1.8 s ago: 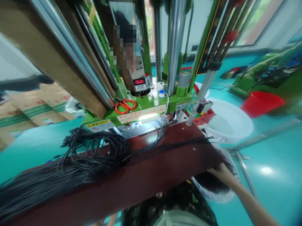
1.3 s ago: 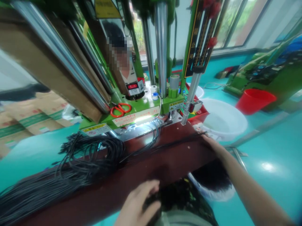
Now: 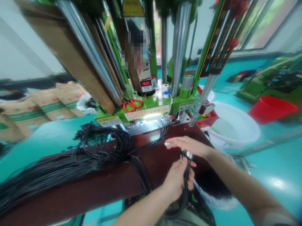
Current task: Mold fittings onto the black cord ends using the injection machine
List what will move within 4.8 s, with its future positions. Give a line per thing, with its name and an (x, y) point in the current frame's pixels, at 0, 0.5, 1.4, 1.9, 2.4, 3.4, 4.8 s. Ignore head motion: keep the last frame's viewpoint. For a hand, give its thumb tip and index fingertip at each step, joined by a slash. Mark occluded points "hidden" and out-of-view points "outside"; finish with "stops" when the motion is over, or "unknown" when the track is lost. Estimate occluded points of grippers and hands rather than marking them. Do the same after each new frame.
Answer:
metal fixture bar: hidden hidden (173, 134) (186, 137) (184, 137) (181, 138) (180, 142)
small bunch of black cords: (185, 188) (187, 189) (177, 183) (179, 189) (178, 189) (179, 186) (179, 185)
left hand: (186, 156)/(194, 164) (187, 147)/(190, 158) (176, 146)/(177, 152) (191, 155)/(190, 161) (190, 156)/(189, 161) (190, 151)/(183, 153) (184, 149)/(180, 155)
right hand: (175, 141)/(167, 140) (177, 148)/(168, 142) (185, 143)/(184, 143) (196, 145)/(195, 154) unknown

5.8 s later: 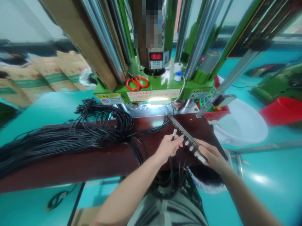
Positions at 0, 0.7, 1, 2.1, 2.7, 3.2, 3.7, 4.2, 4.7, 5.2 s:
metal fixture bar: (185, 135) (185, 135) (186, 137) (185, 139) (189, 138) (188, 127) (173, 124) stops
small bunch of black cords: (176, 172) (176, 174) (176, 175) (176, 176) (177, 173) (177, 163) (172, 156) stops
left hand: (184, 136)/(180, 145) (176, 133)/(175, 140) (179, 133)/(175, 144) (174, 131)/(169, 142) (172, 132)/(171, 136) (159, 131)/(160, 134) (153, 117)/(153, 119) (153, 121)/(154, 124) stops
right hand: (197, 145)/(190, 140) (197, 146)/(190, 140) (198, 147)/(189, 141) (199, 149)/(189, 142) (204, 148)/(196, 143) (197, 134)/(195, 134) (182, 124)/(179, 124) (185, 116)/(182, 117) stops

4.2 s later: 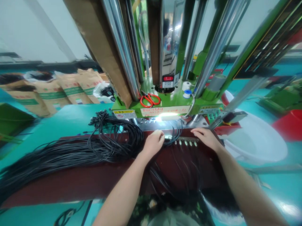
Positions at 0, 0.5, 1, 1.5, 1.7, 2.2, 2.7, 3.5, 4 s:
right hand: (195, 132)/(191, 132) (196, 131)/(192, 132) (196, 132)/(192, 132) (196, 131)/(192, 132) (195, 131)/(192, 132) (195, 132)/(191, 132) (195, 131)/(191, 132) (174, 107)/(172, 105) (162, 101)/(161, 98)

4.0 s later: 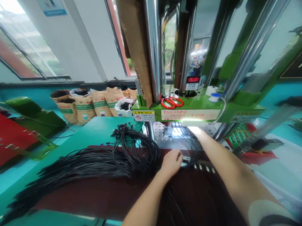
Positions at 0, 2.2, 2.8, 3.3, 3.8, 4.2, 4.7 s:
metal fixture bar: hidden hidden (202, 146) (202, 145) (197, 149) (193, 153) (201, 151)
small bunch of black cords: (190, 149) (205, 156) (216, 189) (215, 197) (220, 208) (203, 222) outside
left hand: (181, 156)/(182, 159) (202, 140)/(208, 142) (224, 183)/(229, 186) (226, 197)/(233, 202) (232, 213)/(243, 224) outside/(218, 215) (210, 222)/(207, 204)

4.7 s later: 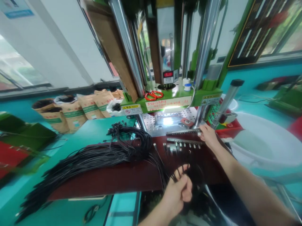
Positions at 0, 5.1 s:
small bunch of black cords: (180, 160) (175, 134)
left hand: (187, 174)/(188, 166) (165, 119)/(165, 119)
right hand: (199, 125)/(199, 128) (171, 115)/(172, 114)

